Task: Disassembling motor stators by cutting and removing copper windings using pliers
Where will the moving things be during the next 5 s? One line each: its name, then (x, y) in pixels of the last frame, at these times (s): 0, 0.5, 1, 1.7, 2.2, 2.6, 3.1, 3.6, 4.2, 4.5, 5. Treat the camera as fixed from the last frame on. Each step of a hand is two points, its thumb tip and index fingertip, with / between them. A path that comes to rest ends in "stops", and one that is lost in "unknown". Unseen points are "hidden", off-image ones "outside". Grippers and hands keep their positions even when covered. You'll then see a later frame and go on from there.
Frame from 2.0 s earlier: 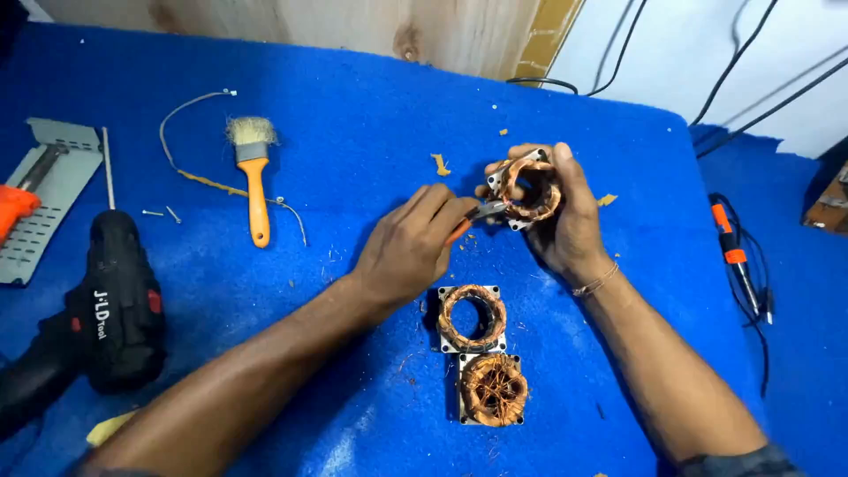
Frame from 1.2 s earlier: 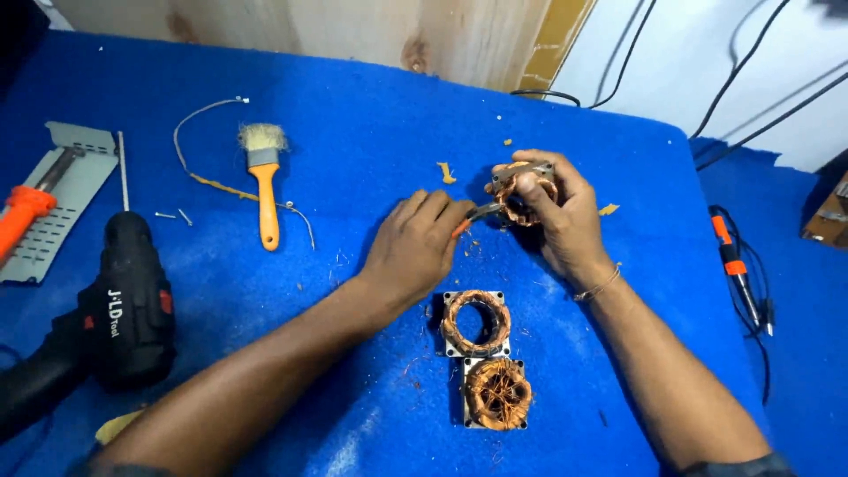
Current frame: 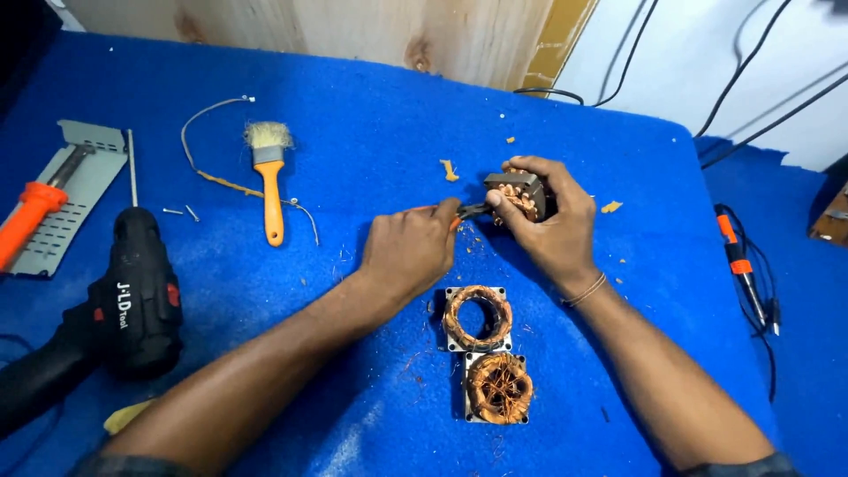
orange-handled cutting pliers: (466, 213) (466, 217) (471, 216) (469, 215) (461, 215) (463, 227) (472, 239) (471, 233) stops
stator with cut copper windings: (517, 196) (518, 202) (515, 206) (523, 201) (511, 207) (519, 212) (516, 219) (516, 216) stops
left hand: (446, 229)/(456, 210) (456, 220)/(453, 214) (459, 221)/(459, 217) (460, 227)/(452, 219) (454, 225)/(444, 215) (457, 229)/(454, 223) (471, 240)/(460, 235) (475, 238)/(454, 236) (473, 235)/(462, 227) (473, 242)/(464, 238) (475, 243)/(458, 244)
right hand: (488, 193)/(514, 160) (484, 195)/(517, 175) (484, 200)/(518, 180) (495, 192)/(525, 173) (476, 209)/(510, 178) (491, 213)/(510, 177) (514, 190)/(489, 189) (522, 182)/(495, 183) (528, 176)/(499, 177) (534, 182)/(510, 180) (515, 188)/(499, 179)

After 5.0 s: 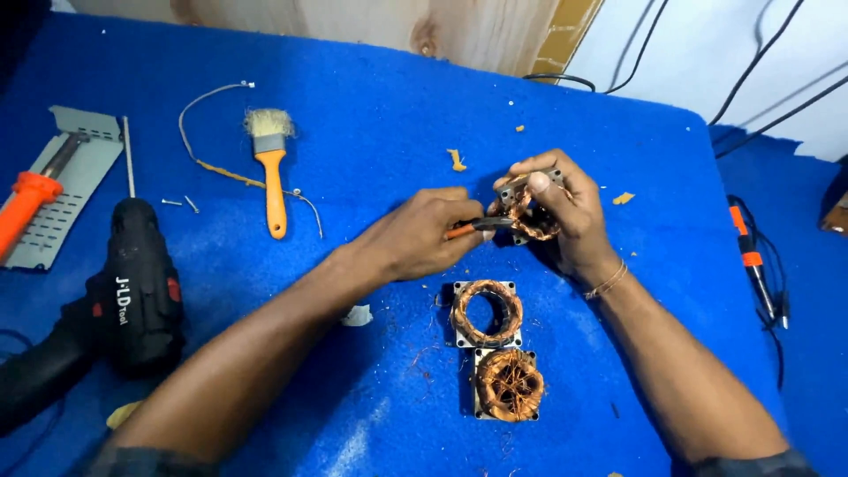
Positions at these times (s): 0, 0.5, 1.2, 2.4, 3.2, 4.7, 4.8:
orange-handled cutting pliers: (476, 225) (481, 220) (498, 230) (497, 222) (490, 221) (486, 213) (487, 214)
stator with cut copper windings: (531, 205) (544, 195) stops
left hand: (486, 236)/(469, 238) (476, 229)/(466, 231) (496, 242)/(501, 233) (495, 224)/(497, 207) (492, 226)/(500, 207) (475, 220)/(479, 204) (477, 220)/(483, 206)
right hand: (530, 179)/(512, 170) (524, 176)/(538, 160) (575, 151)/(535, 155) (559, 169)/(528, 167) (558, 175)/(533, 169) (530, 171)/(528, 162) (534, 171)/(526, 164)

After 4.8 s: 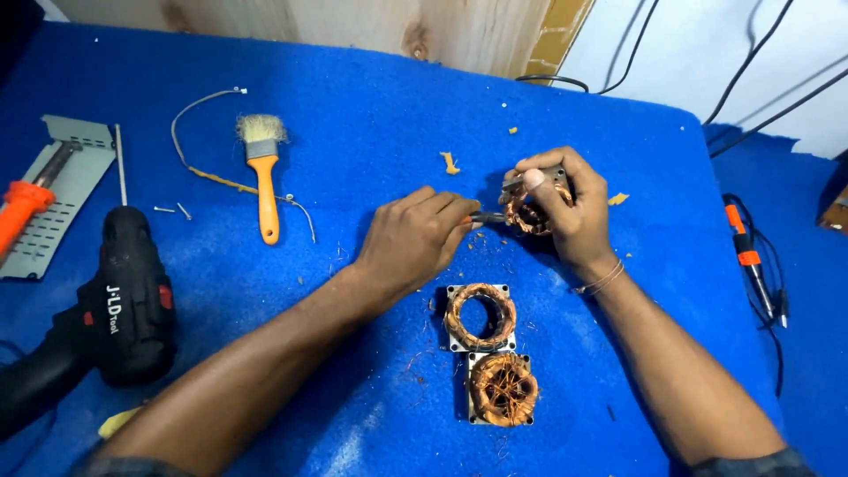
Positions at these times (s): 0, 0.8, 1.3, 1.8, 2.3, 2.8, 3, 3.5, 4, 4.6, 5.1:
orange-handled cutting pliers: (478, 217) (477, 222) (480, 220) (476, 223) (477, 226) (475, 238) (474, 239) (474, 231) (474, 231) (484, 249) (483, 239)
stator with cut copper windings: (535, 201) (531, 204) (530, 203) (528, 206) (527, 206) (517, 217) (517, 218) (525, 208) (522, 209) (528, 200) (527, 212)
left hand: (469, 224)/(474, 209) (479, 228)/(483, 219) (478, 229)/(472, 223) (477, 235)/(473, 228) (482, 241)/(479, 236) (487, 247)/(471, 249) (488, 248)/(468, 249) (483, 240)/(468, 241) (480, 240)/(465, 239) (496, 256)/(480, 258) (491, 250)/(487, 233)
right hand: (523, 174)/(516, 166) (522, 175)/(509, 169) (517, 170)/(505, 170) (516, 166)/(502, 169) (516, 170)/(502, 170) (512, 181)/(489, 182) (516, 178)/(487, 191) (507, 179)/(502, 166) (506, 178)/(495, 172) (543, 147)/(497, 175) (542, 156)/(497, 175)

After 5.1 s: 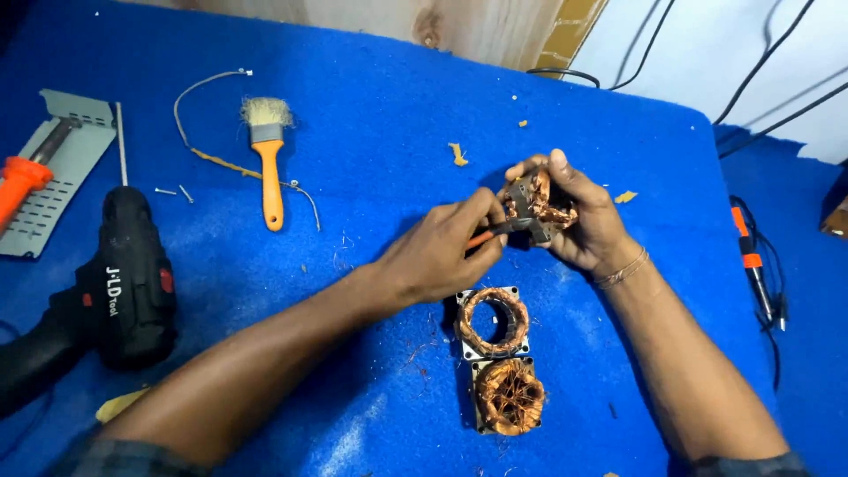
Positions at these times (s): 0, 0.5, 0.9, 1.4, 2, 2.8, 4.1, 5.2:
orange-handled cutting pliers: (493, 232) (496, 218) (493, 216) (448, 181) (444, 176) (436, 165) (449, 181) (447, 181)
stator with cut copper windings: (537, 207) (541, 201) (540, 201) (541, 199) (522, 210) (512, 214) (533, 172) (533, 172)
left hand: (500, 244)/(497, 226) (504, 225)/(504, 214) (502, 224)/(507, 216) (473, 182)/(471, 185) (448, 155)/(452, 176) (435, 143)/(444, 162) (451, 150)/(460, 167) (432, 149)/(454, 170)
right hand: (554, 150)/(508, 168) (561, 146)/(512, 162) (560, 147)/(514, 163) (561, 142)/(511, 161) (519, 177)/(496, 172) (501, 199)/(495, 179) (489, 203)/(485, 180) (485, 200)/(470, 202)

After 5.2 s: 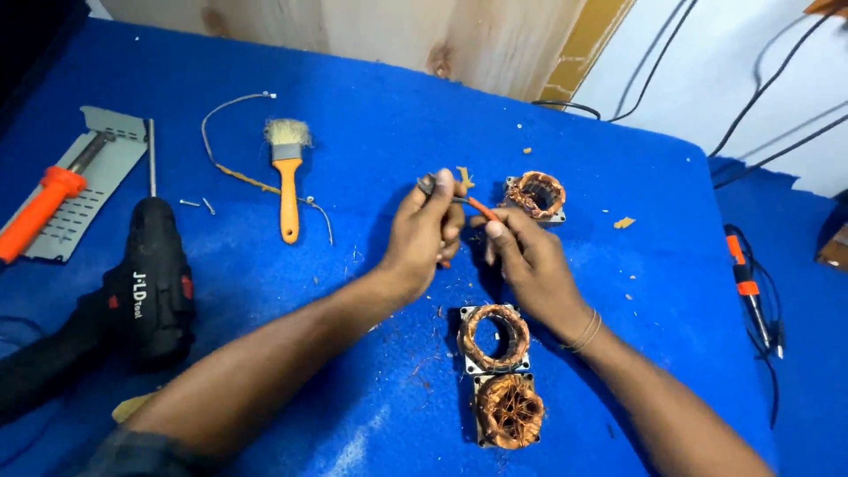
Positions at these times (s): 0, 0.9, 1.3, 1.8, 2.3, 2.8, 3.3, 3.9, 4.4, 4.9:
orange-handled cutting pliers: (454, 203) (457, 202) (460, 213) (467, 226) (476, 237) (475, 225) (472, 218) (446, 202) (446, 203) (473, 223)
left hand: (441, 173)/(461, 193) (436, 163)/(462, 194) (461, 189)/(470, 219) (469, 202)/(473, 236) (472, 215)/(473, 247) (479, 203)/(476, 238) (490, 213)/(482, 236) (454, 178)/(478, 194) (451, 172)/(480, 191) (491, 222)/(502, 222)
right hand: (490, 223)/(475, 223) (496, 224)/(479, 226) (505, 228)/(483, 242) (505, 234)/(492, 259) (512, 242)/(524, 264) (500, 221)/(483, 241) (510, 223)/(502, 251) (546, 200)/(534, 223) (493, 235)/(548, 166) (528, 230)/(533, 162)

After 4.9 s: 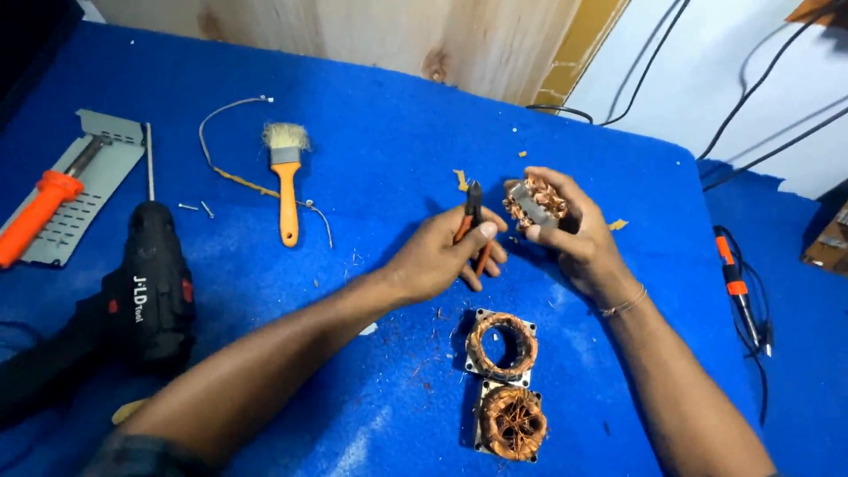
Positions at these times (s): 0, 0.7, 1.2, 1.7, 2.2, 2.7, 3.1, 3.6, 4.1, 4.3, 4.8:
orange-handled cutting pliers: (473, 225) (489, 244) (481, 226) (485, 224) (485, 225) (485, 231) (489, 233) (486, 232) (478, 231) (477, 235) (477, 240)
stator with cut copper windings: (534, 205) (532, 207) (532, 206) (538, 199) (540, 198) (535, 202) (534, 201) (528, 205) (520, 212) (515, 215) (517, 218)
left hand: (492, 224)/(502, 224) (507, 252)/(513, 255) (502, 236)/(506, 236) (495, 234)/(494, 246) (481, 243)/(475, 256) (480, 242)/(476, 256) (474, 245)/(476, 249) (466, 242)/(473, 237) (471, 245)/(473, 256) (465, 246)/(467, 258) (463, 252)/(467, 258)
right hand: (528, 232)/(532, 165) (515, 249)/(526, 172) (515, 240)/(527, 167) (520, 244)/(539, 157) (525, 242)/(543, 157) (517, 243)/(540, 159) (518, 241)/(542, 160) (508, 247)/(535, 163) (496, 243)/(514, 174) (492, 248)/(506, 181) (507, 250)/(509, 176)

